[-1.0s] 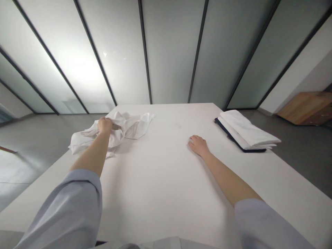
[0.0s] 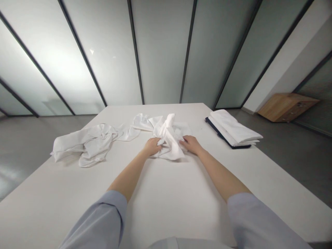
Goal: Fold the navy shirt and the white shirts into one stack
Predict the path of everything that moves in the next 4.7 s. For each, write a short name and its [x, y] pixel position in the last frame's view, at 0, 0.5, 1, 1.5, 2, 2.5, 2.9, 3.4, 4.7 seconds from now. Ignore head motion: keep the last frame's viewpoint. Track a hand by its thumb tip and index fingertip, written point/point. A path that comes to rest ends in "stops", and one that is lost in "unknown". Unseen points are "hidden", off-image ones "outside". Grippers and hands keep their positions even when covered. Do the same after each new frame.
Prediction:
white shirt: [169, 138] [172, 149] [168, 144] [170, 141] [175, 144] [172, 144] [171, 144] [168, 133] [170, 158]
left hand: [159, 147]/[162, 141] [152, 140]/[155, 139] [140, 134]/[139, 132] [140, 134]/[135, 129] [165, 149]/[164, 141] [165, 145]/[159, 131] [161, 143]/[163, 138] unknown
right hand: [180, 141]/[180, 140] [182, 141]/[182, 134] [182, 142]/[183, 132] [195, 137]/[197, 128] [186, 141]/[187, 138] [180, 135]/[182, 138] [174, 138]/[171, 136] [187, 139]/[192, 135] [180, 126]/[179, 128]

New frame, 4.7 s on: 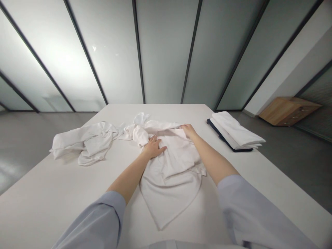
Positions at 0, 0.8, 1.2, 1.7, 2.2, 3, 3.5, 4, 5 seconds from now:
white shirt: [170, 159] [166, 158] [168, 167] [169, 166] [167, 166] [165, 153] [166, 138] [167, 135] [167, 145]
left hand: [165, 147]/[161, 141] [158, 143]/[149, 134] [151, 139]/[146, 137] [152, 141]/[152, 136] [156, 128]/[156, 128] [163, 137]/[158, 131] [165, 141]/[159, 138] [157, 136]/[154, 135] [154, 140]/[155, 138]
right hand: [182, 127]/[180, 129] [181, 140]/[184, 134] [187, 142]/[190, 139] [206, 128]/[208, 126] [176, 128]/[174, 128] [171, 148]/[174, 143] [172, 133]/[173, 130] [193, 146]/[196, 146] [195, 136]/[193, 133]

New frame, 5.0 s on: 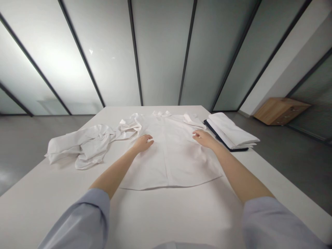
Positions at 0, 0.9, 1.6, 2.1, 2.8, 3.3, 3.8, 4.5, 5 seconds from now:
white shirt: [166, 147] [169, 154] stops
left hand: [153, 142]/[153, 140] [155, 148]/[152, 144] [152, 143]/[149, 137] [155, 142]/[150, 138] [156, 139]/[153, 134] [157, 136]/[155, 135] [156, 125]/[157, 122] [151, 142]/[148, 144] [155, 144]/[152, 142]
right hand: [193, 138]/[191, 134] [181, 143]/[183, 138] [180, 144]/[182, 140] [194, 126]/[195, 126] [170, 149]/[167, 146] [179, 140]/[176, 142] [182, 137]/[180, 141] [181, 142]/[179, 142] [192, 133]/[194, 135]

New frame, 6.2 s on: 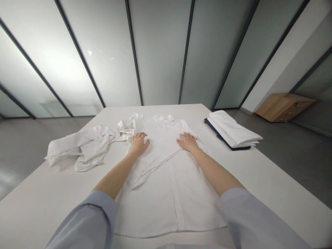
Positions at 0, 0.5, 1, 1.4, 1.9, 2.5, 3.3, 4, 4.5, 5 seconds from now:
white shirt: [169, 156] [168, 156] [168, 156] [169, 156] [169, 156] [171, 157] [170, 157] [170, 156] [170, 162] [171, 165]
left hand: [147, 140]/[147, 135] [122, 129]/[123, 130] [161, 140]/[163, 136] [158, 149]/[161, 142] [157, 147]/[156, 137] [149, 145]/[152, 139] [136, 142]/[140, 134] [150, 145]/[152, 140] [151, 144]/[149, 140] [153, 141]/[151, 136]
right hand: [178, 140]/[180, 135] [178, 140]/[180, 136] [178, 140]/[180, 136] [179, 138]/[179, 135] [177, 131]/[174, 133] [192, 149]/[192, 151] [191, 146]/[192, 146] [181, 145]/[181, 140] [183, 148]/[185, 145] [177, 140]/[178, 134]

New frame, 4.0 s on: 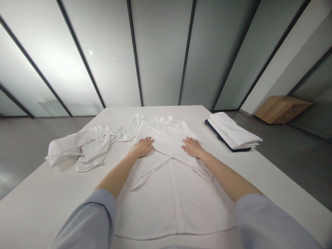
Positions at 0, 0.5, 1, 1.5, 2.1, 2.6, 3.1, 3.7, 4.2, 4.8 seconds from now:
white shirt: [170, 158] [171, 164] [172, 167] [170, 191] [169, 188] [168, 187] [169, 186] [168, 163] [168, 147] [167, 143]
left hand: [151, 147]/[153, 141] [152, 145]/[150, 142] [154, 143]/[151, 137] [151, 141]/[146, 142] [151, 136]/[153, 133] [156, 139]/[156, 133] [160, 145]/[159, 139] [163, 140]/[159, 134] [164, 144]/[158, 137] [159, 146]/[157, 144]
right hand: [182, 147]/[182, 141] [184, 150]/[185, 146] [177, 142]/[178, 136] [177, 149]/[180, 150] [177, 133]/[175, 133] [172, 137]/[171, 132] [168, 143]/[169, 136] [164, 150]/[167, 143] [169, 139]/[170, 134] [173, 147]/[176, 141]

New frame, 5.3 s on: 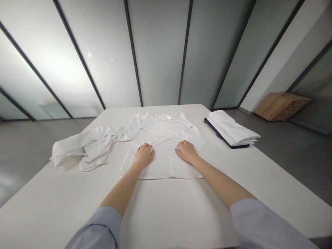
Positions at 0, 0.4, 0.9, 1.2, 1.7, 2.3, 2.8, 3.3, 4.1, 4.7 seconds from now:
white shirt: [167, 142] [168, 142] [168, 138] [167, 137] [167, 137] [167, 137] [167, 136] [168, 137] [169, 145] [168, 150]
left hand: [153, 151]/[152, 149] [153, 152]/[152, 148] [157, 152]/[153, 144] [157, 150]/[155, 143] [165, 167]/[163, 151] [166, 159]/[165, 159] [156, 158]/[162, 155] [135, 158]/[143, 155] [146, 140]/[145, 141] unknown
right hand: [177, 150]/[178, 147] [179, 150]/[178, 147] [176, 148]/[177, 142] [176, 145]/[176, 143] [173, 149]/[173, 148] [168, 156]/[172, 155] [175, 157]/[171, 155] [205, 158]/[194, 154] [196, 138]/[194, 138] [201, 129]/[197, 129]

